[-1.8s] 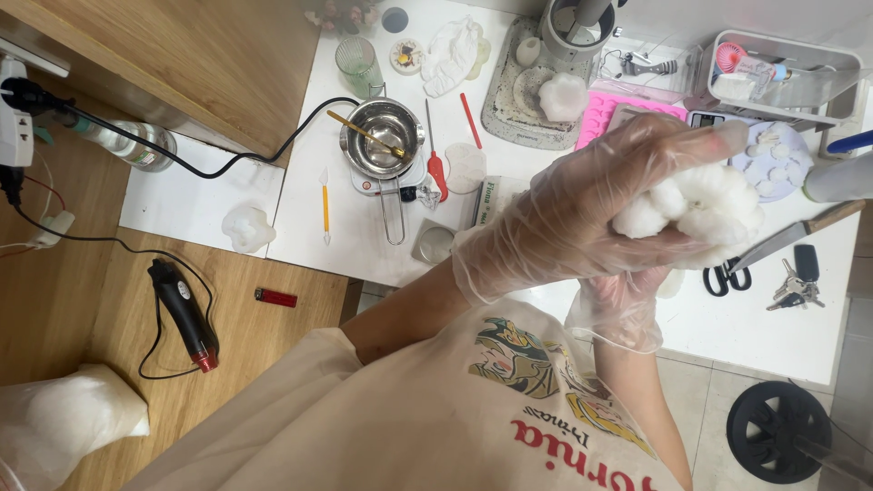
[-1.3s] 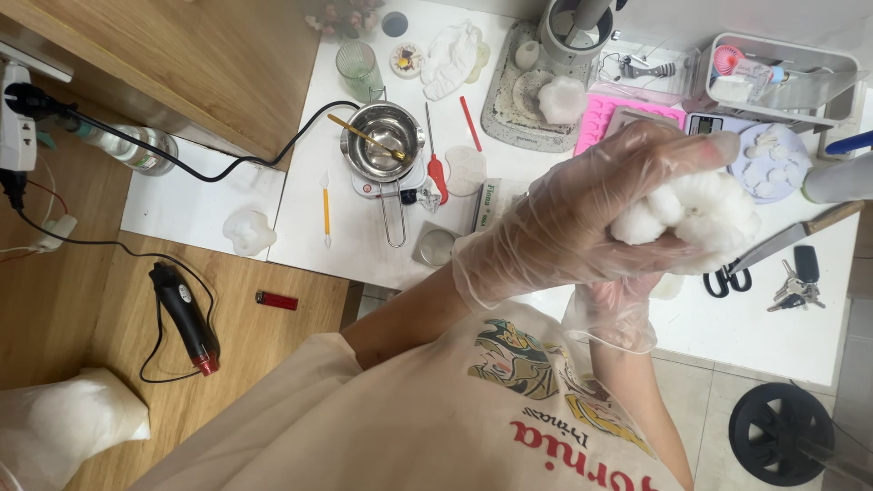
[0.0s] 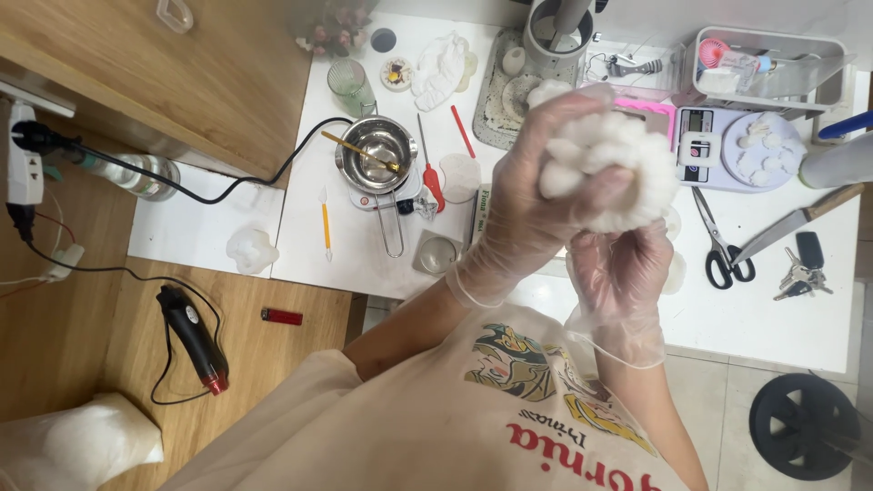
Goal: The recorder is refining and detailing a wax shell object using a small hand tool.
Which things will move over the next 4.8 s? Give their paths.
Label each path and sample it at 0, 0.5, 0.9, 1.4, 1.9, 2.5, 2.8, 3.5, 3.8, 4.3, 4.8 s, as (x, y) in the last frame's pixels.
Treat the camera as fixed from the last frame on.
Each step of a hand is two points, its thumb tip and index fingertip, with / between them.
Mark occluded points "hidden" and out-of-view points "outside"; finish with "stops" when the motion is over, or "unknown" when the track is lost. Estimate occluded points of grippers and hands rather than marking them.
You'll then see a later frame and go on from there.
white wax shell candle: (611, 166) (514, 111) (519, 117) (542, 130) (548, 131) (598, 158) (614, 164) (612, 167) (615, 166) (610, 169) (615, 176)
wooden-handled awl: hidden (659, 202) (636, 198) (626, 205) (636, 213) (805, 186) (784, 221) (739, 198) (734, 249) (704, 277) (719, 257)
left hand: (623, 181)/(598, 114) (484, 86)/(539, 84) (489, 91)/(548, 90) (493, 101)/(563, 94) (501, 107)/(558, 98) (625, 199)/(589, 91) (626, 199)/(621, 94) (626, 199)/(614, 99) (622, 193)/(616, 94) (623, 194)/(613, 98) (632, 202)/(618, 120)
right hand: (654, 193)/(624, 154) (678, 212)/(693, 215) (646, 208)/(667, 221) (617, 194)/(644, 217) (631, 202)/(651, 230) (826, 182)/(790, 188) outside/(814, 197) (835, 225)/(756, 224) (778, 266)/(724, 258) (684, 272)/(681, 291) (713, 252)/(705, 255)

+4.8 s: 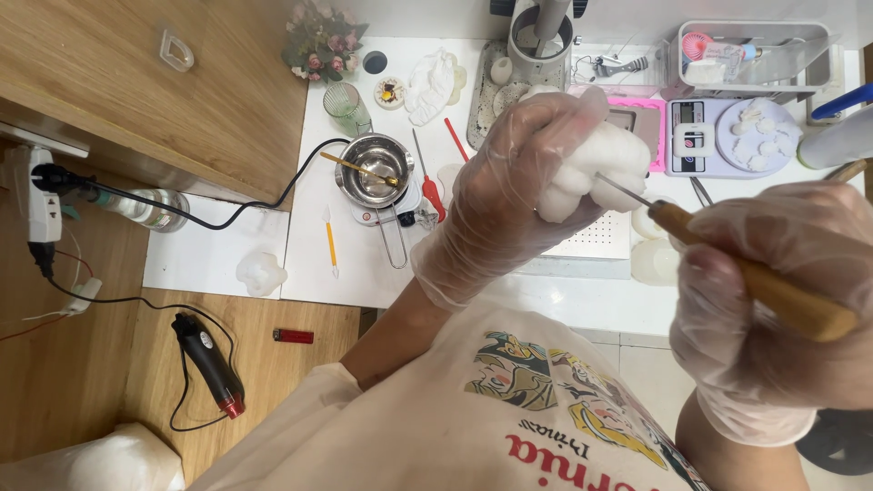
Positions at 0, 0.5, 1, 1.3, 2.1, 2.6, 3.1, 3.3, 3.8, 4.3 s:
wooden-handled awl: (707, 241) (729, 220) (725, 217) (731, 219) (668, 280) (673, 282) (641, 260) (609, 244) (589, 247) (588, 250)
left hand: (622, 194)/(593, 115) (613, 201)/(589, 114) (622, 199)/(589, 119) (624, 202)/(590, 122) (612, 200)/(584, 118) (615, 200)/(573, 123) (615, 198)/(587, 116) (609, 180)/(592, 105) (612, 185)/(597, 110) (621, 197)/(599, 108)
right hand: (697, 236)/(695, 241) (778, 228)/(727, 239) (750, 212)/(724, 221) (797, 228)/(753, 212) (648, 288)/(671, 337) (656, 305)/(679, 342) (621, 252)/(644, 282) (588, 265)/(610, 271) (578, 285)/(583, 256) (586, 290)/(580, 260)

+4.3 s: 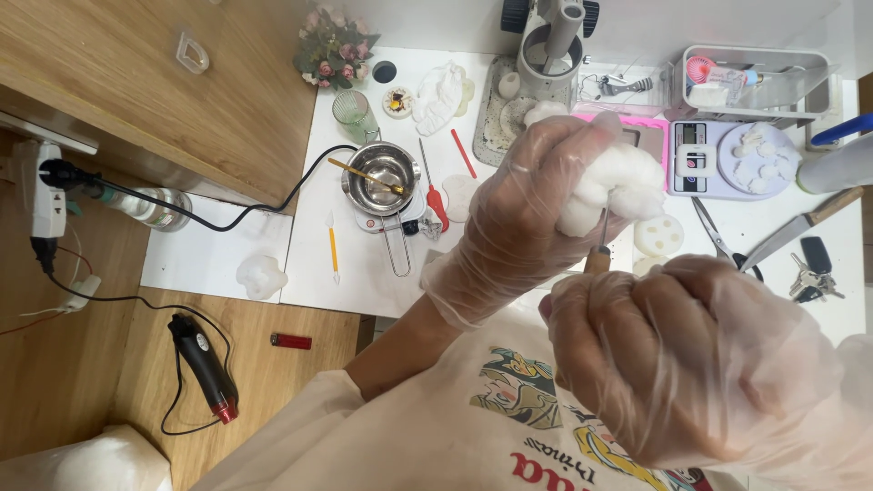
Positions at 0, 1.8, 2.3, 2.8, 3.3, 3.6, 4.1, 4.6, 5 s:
white wax shell candle: (617, 184) (617, 180) (629, 186) (546, 147) (534, 140) (539, 137) (547, 138) stops
wooden-handled awl: (597, 263) hidden hidden (825, 167) (674, 212) (682, 207) (651, 212) (667, 207) (673, 218)
left hand: (626, 212)/(612, 125) (644, 216)/(607, 131) (648, 224)/(622, 125) (508, 118)/(568, 108) (499, 111)/(562, 103) (503, 110)/(571, 106) (513, 112)/(578, 104) (509, 114)/(574, 105) (516, 115)/(584, 103)

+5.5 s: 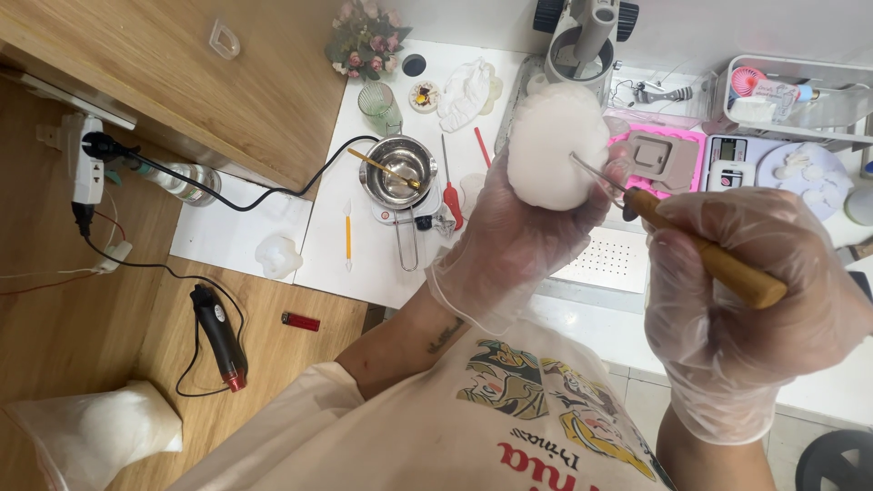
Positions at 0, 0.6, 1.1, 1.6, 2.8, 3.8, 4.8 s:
wooden-handled awl: (671, 225) (652, 226) (642, 223) (647, 219) (652, 220) (643, 234) (647, 227)
left hand: (532, 118)/(599, 116) (535, 120)/(600, 121) (536, 122)/(605, 121) (541, 118)/(602, 117) (529, 116)/(612, 124) (530, 112)/(617, 122) (530, 116)/(603, 116)
right hand: (678, 225)/(706, 245) (654, 229)/(679, 242) (632, 223)/(659, 231) (632, 217)/(662, 230) (649, 226)/(673, 233) (638, 236)/(645, 238) (647, 236)/(665, 255)

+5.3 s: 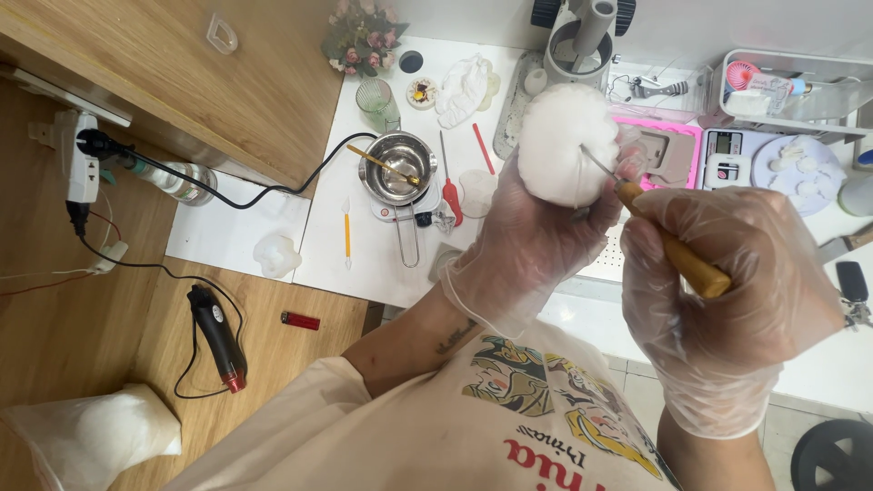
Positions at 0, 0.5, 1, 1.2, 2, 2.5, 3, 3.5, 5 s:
white wax shell candle: (567, 146) (571, 147) (571, 146) (572, 147) (578, 153) (566, 148) (572, 148) (578, 154) (644, 159)
wooden-handled awl: (648, 214) (647, 212) (645, 214) (650, 214) (653, 213) (733, 204) (683, 207) (678, 209) hidden
left hand: (542, 113)/(611, 113) (545, 113)/(612, 115) (543, 114)/(611, 114) (548, 115)/(615, 118) (552, 120)/(615, 119) (542, 127)/(601, 119) (543, 127)/(608, 117) (551, 126)/(607, 118) (659, 181)/(617, 111)
right hand: (641, 220)/(672, 242) (639, 216)/(668, 235) (636, 218)/(663, 237) (641, 218)/(668, 234) (640, 211)/(672, 231) (756, 198)/(749, 201) (696, 209)/(723, 232) (679, 204)/(709, 234) (711, 161)/(676, 128)

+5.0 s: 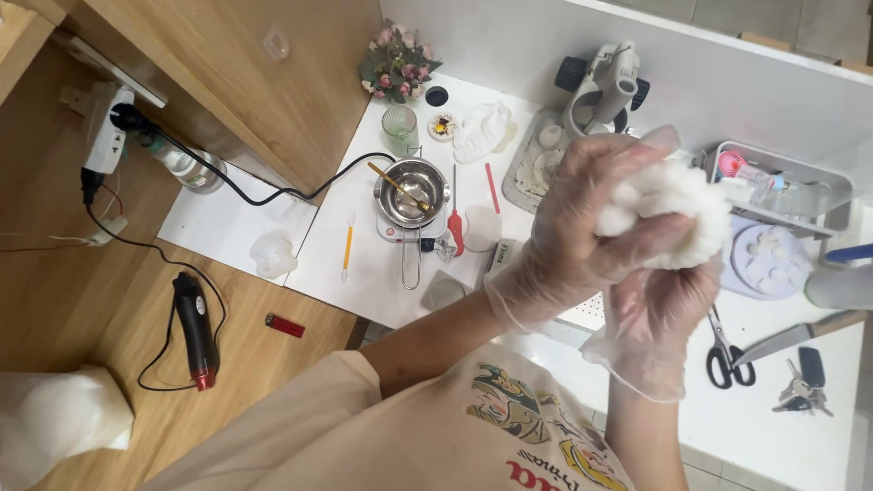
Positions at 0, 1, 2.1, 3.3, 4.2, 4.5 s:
white wax shell candle: (668, 211) (693, 230) (544, 200) (573, 180) stops
wooden-handled awl: hidden hidden (622, 286) (636, 257) (647, 245) (643, 228)
left hand: (679, 233)/(650, 165) (698, 277)/(691, 190) (535, 167)/(582, 170) (551, 152)/(610, 159) stops
right hand: (718, 224)/(690, 190) (713, 230)/(693, 227) (633, 293)/(658, 311) (626, 246)/(644, 262) (640, 240)/(664, 251) (629, 217)/(656, 235)

